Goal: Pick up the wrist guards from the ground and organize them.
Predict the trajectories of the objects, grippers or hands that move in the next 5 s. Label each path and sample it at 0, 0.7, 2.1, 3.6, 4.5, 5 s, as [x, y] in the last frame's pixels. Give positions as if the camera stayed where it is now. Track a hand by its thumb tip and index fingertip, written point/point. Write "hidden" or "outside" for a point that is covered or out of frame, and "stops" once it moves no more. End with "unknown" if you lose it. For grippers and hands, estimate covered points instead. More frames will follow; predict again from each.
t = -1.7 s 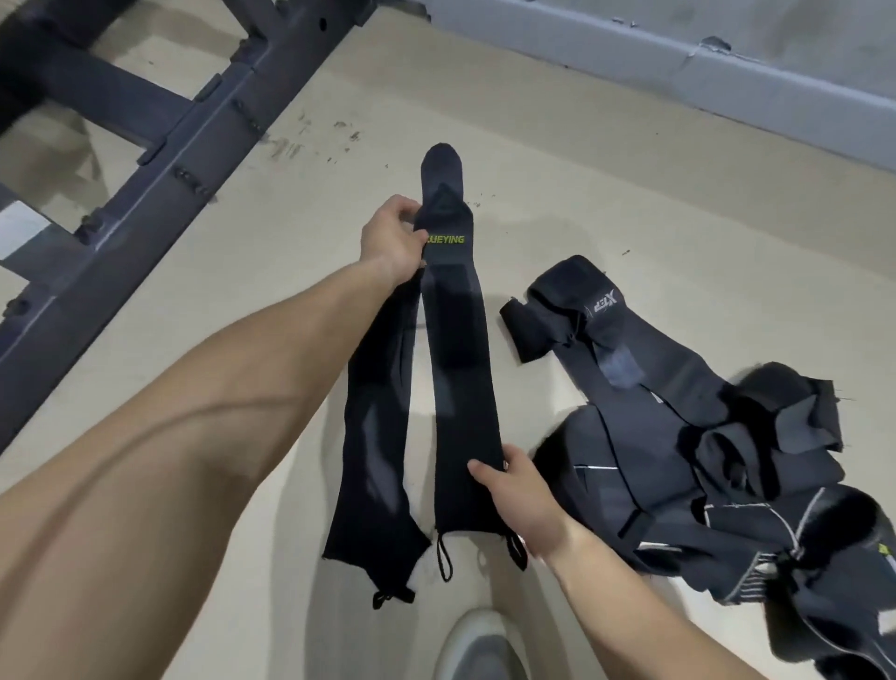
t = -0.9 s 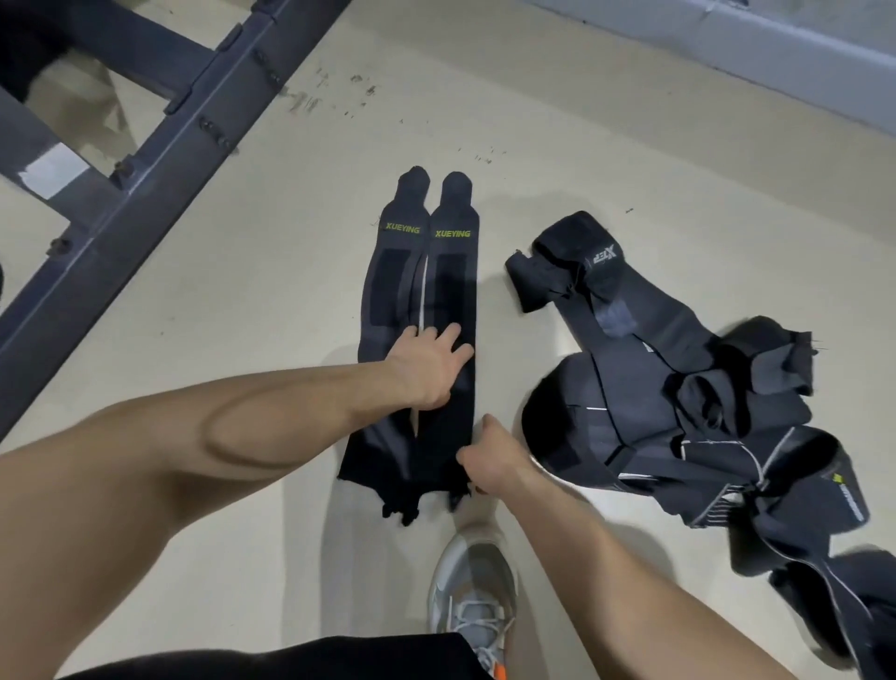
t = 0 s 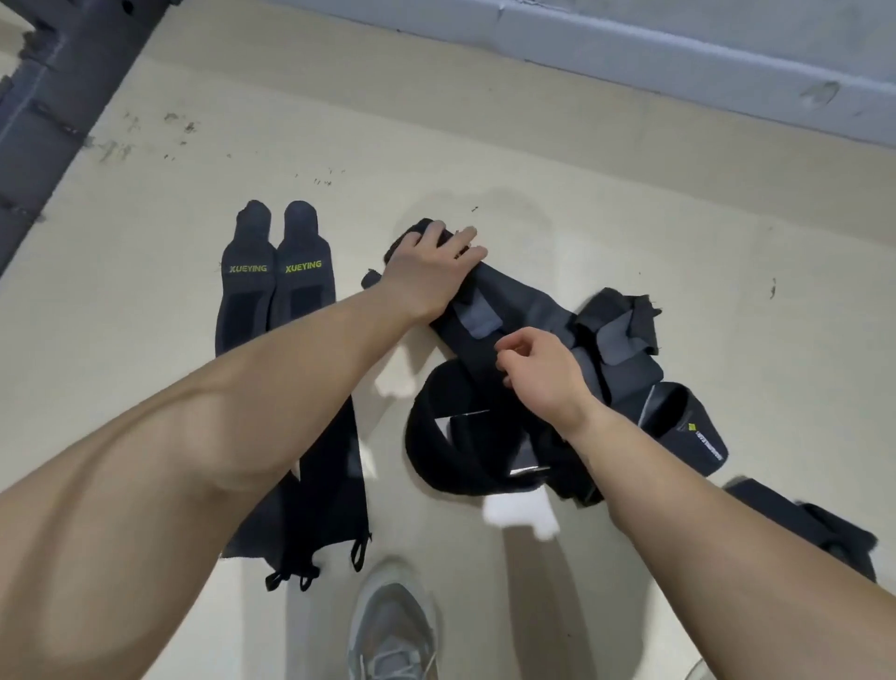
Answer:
black wrist wrap with white XTEP logo: [459, 292] [495, 292] outside outside outside outside
folded black INCYO wrist wrap: [525, 308] [548, 296] [777, 159] [792, 260] [831, 244] [773, 295]
left hand: [426, 283]/[461, 263] [480, 312]/[480, 227] outside outside outside unknown

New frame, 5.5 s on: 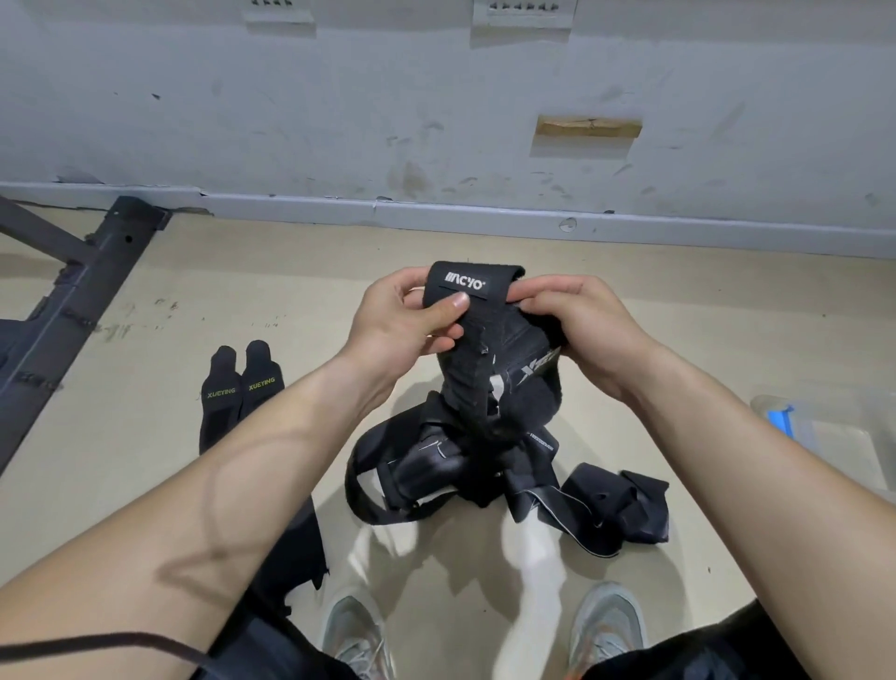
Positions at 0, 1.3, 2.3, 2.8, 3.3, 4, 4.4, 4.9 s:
black wrist wrap with white XTEP logo: [535, 379] [561, 433] [469, 539] [436, 500] [417, 501] [437, 489] [447, 497] [445, 510]
folded black INCYO wrist wrap: [473, 315] [382, 344] [370, 358] stops
twisted black INCYO wrist wrap: hidden [464, 391] [464, 391] [464, 391] [464, 391] [464, 391] [464, 391] [483, 384]
white-edged wrist wrap with yellow diamond logo: [535, 477] [535, 477] [531, 465] [517, 475] [514, 468] [538, 497] [549, 503] [549, 503]
left hand: [464, 300]/[454, 281] [390, 325]/[363, 302] [472, 500]/[468, 504] [409, 461]/[416, 472] [398, 446]/[386, 469] [445, 452]/[438, 430] [451, 440]/[453, 443] [458, 452]/[453, 462]
right hand: [522, 307]/[501, 301] [552, 380]/[517, 385] [569, 545]/[579, 519] [503, 597]/[505, 591] [488, 450]/[481, 432] [537, 451]/[532, 443] [494, 426]/[498, 409] [480, 394]/[479, 391]

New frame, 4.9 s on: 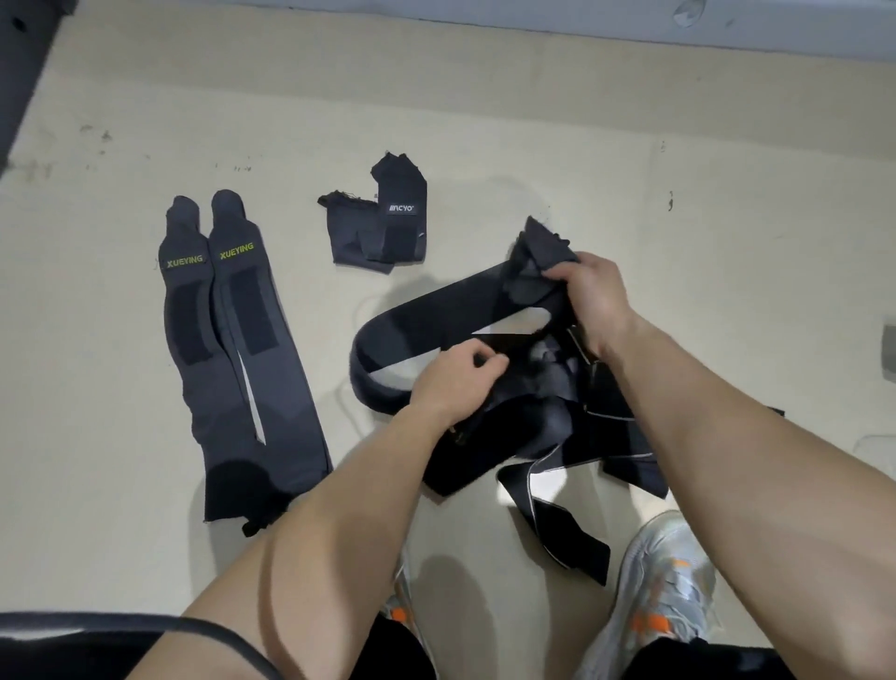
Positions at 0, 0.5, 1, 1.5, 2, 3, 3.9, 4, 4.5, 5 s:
black wrist wrap with white XTEP logo: [483, 428] [415, 429] [497, 427] [508, 486] [594, 443] [535, 390] [578, 410] [586, 409] [552, 427] [584, 454]
twisted black INCYO wrist wrap: [543, 264] [669, 235] [713, 235] [781, 211] outside [833, 255] [807, 174] [802, 164] [759, 266] [715, 296]
left hand: [504, 356]/[495, 368] [398, 319]/[388, 362] [495, 246]/[574, 311] [569, 310]/[624, 328] [652, 372]/[630, 374] [547, 317]/[530, 326] [616, 323]/[615, 307] [631, 349]/[621, 283] [576, 319]/[571, 300] [714, 319]/[676, 362]
right hand: [543, 278]/[541, 272] [719, 236]/[738, 255] [818, 192]/[767, 199] outside outside outside [895, 266]/outside outside [834, 293]/[833, 168] [760, 294]/[764, 191]

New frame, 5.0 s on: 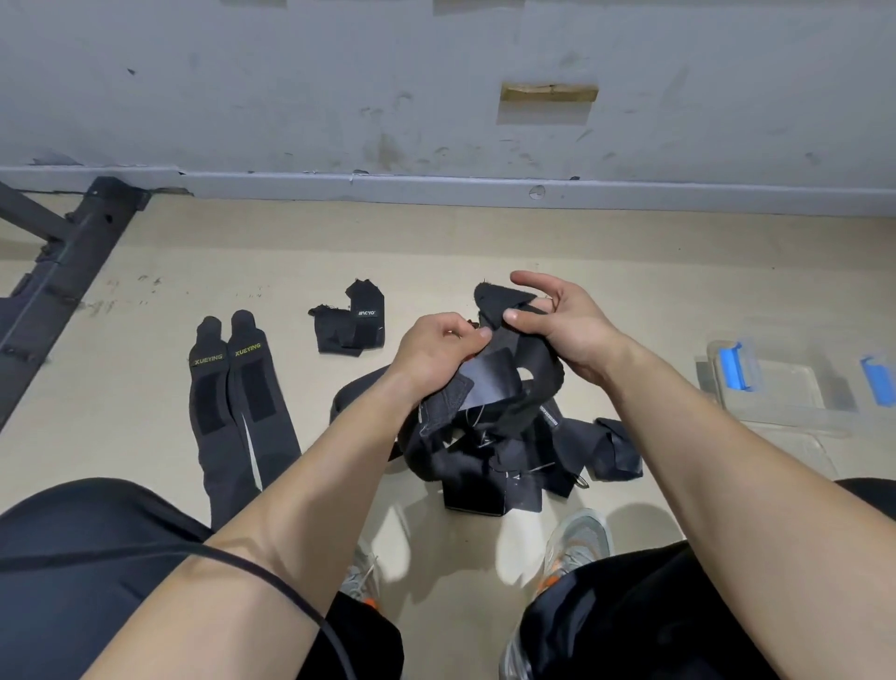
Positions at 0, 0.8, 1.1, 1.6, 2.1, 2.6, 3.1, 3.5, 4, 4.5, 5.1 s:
black wrist wrap with white XTEP logo: [448, 400] [393, 383] [408, 368] [393, 363] [412, 371] [403, 368] [451, 325] [428, 330] [352, 328] [371, 384] [384, 389]
twisted black INCYO wrist wrap: [518, 329] [524, 359] [486, 334] [496, 321] [501, 357] [504, 346] [536, 321] [534, 325] [516, 214] [486, 277] [494, 295]
left hand: [492, 329]/[479, 349] [417, 282]/[424, 302] [452, 287]/[457, 316] [430, 277]/[439, 280] [454, 273]/[456, 287] [406, 283]/[432, 307] [428, 283]/[442, 279] [391, 276]/[405, 276] [321, 292]/[330, 289] [352, 371]/[357, 370] [373, 363]/[380, 371]
right hand: [505, 316]/[509, 278] [581, 369]/[576, 334] [505, 373]/[486, 310] [494, 286]/[488, 310] [501, 274]/[448, 328] [512, 295]/[486, 286] [554, 270]/[532, 259] [561, 247]/[536, 237] [527, 173]/[516, 173] [496, 262]/[492, 257] [474, 388]/[455, 380]

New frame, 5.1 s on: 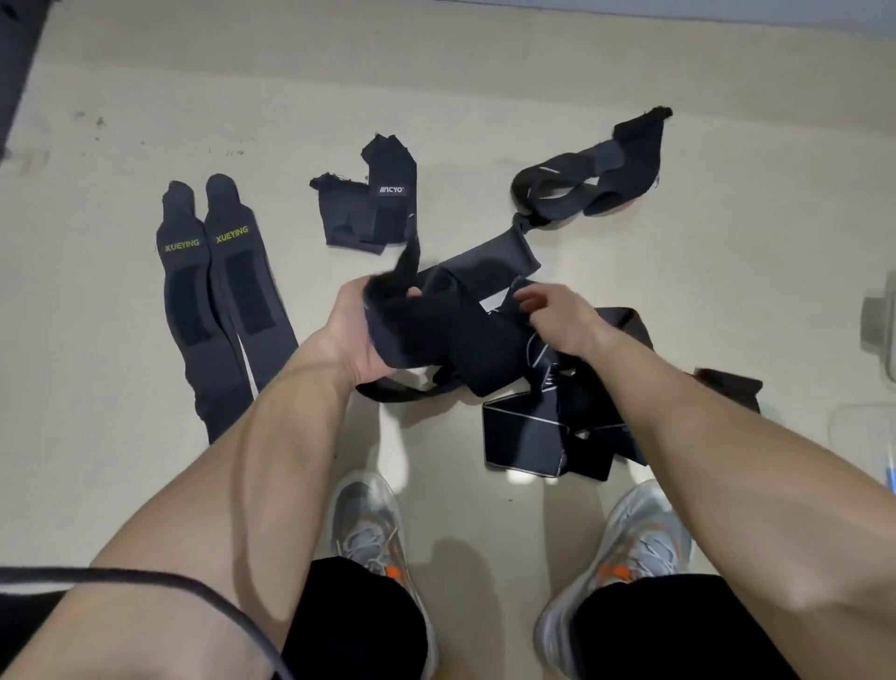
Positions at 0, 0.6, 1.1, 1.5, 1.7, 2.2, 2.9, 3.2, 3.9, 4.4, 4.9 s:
black wrist wrap with white XTEP logo: [417, 325] [346, 456] [458, 498] [386, 475] [384, 469] [406, 433] [416, 381] [436, 421] [530, 390] [497, 392] [387, 343]
long dark BOKEERSI wrist wrap: [476, 269] [476, 269] [476, 269] [388, 325] [374, 315] [482, 221] [436, 230] [442, 220] stops
gray wrist wrap with white edging and stripes: [542, 332] [546, 342] [550, 342] [545, 334] [545, 334] [545, 334] [545, 334] [561, 325] [575, 316] [536, 316] [426, 260]
left hand: [402, 284]/[412, 298] [365, 439]/[357, 446] [495, 484]/[490, 503] [385, 459]/[394, 460] [383, 453]/[397, 464] [396, 400]/[405, 393] [375, 295]/[369, 293] [434, 370]/[437, 368] [554, 362]/[548, 330] [516, 337]/[533, 326] [338, 280]/[348, 287]
right hand: [542, 320]/[514, 303] [532, 357]/[525, 368] [542, 339]/[533, 320] [342, 399]/[363, 399] [365, 341]/[357, 337] [524, 196]/[493, 190] [503, 188]/[491, 209] [588, 295]/[575, 284] [588, 323]/[606, 309] [581, 337]/[570, 317] [613, 261]/[614, 268]

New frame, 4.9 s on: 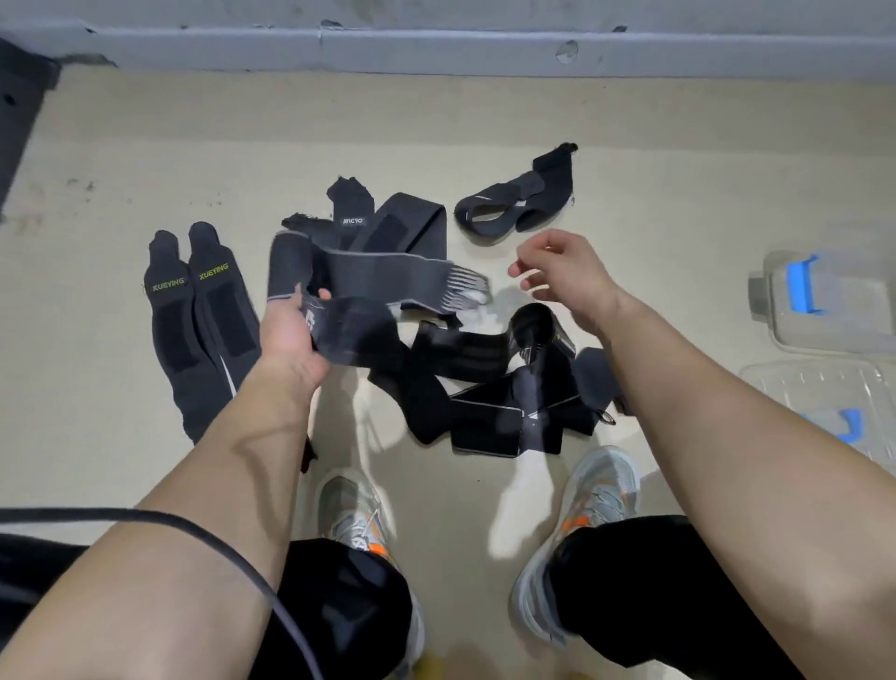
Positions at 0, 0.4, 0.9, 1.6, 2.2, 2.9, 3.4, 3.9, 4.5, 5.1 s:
black wrist wrap with white XTEP logo: [353, 336] [434, 406] [455, 397] [429, 442] [483, 423] [492, 418] [494, 369] [458, 373] [441, 417] [433, 327]
gray wrist wrap with white edging and stripes: [385, 276] [320, 319] [320, 319] [320, 319] [320, 319] [320, 319] [320, 319] [320, 319] hidden hidden
white-edged wrist wrap with yellow diamond logo: [532, 386] [536, 379] [506, 368] [503, 437] stops
black wrist wrap with gray velcro tab: [595, 379] [595, 379] [595, 379] [618, 383] [520, 355] [569, 271] [529, 247] [526, 294] [653, 238] [574, 126]
left hand: [309, 287]/[317, 291] [448, 374]/[456, 377] [484, 358]/[481, 361] [435, 430]/[424, 419] [509, 388]/[501, 357] [526, 391]/[511, 383] [500, 297]/[516, 313] [518, 327]/[512, 319] [524, 212]/[487, 282] [490, 148]/[452, 199]
right hand: [522, 253]/[523, 257] [560, 373]/[568, 377] [526, 348]/[512, 323] [564, 432]/[563, 408] [519, 354]/[517, 359] [585, 228]/[562, 227] [569, 206]/[540, 206] [544, 277]/[505, 249] [656, 210]/[685, 197] [584, 100]/[590, 180]

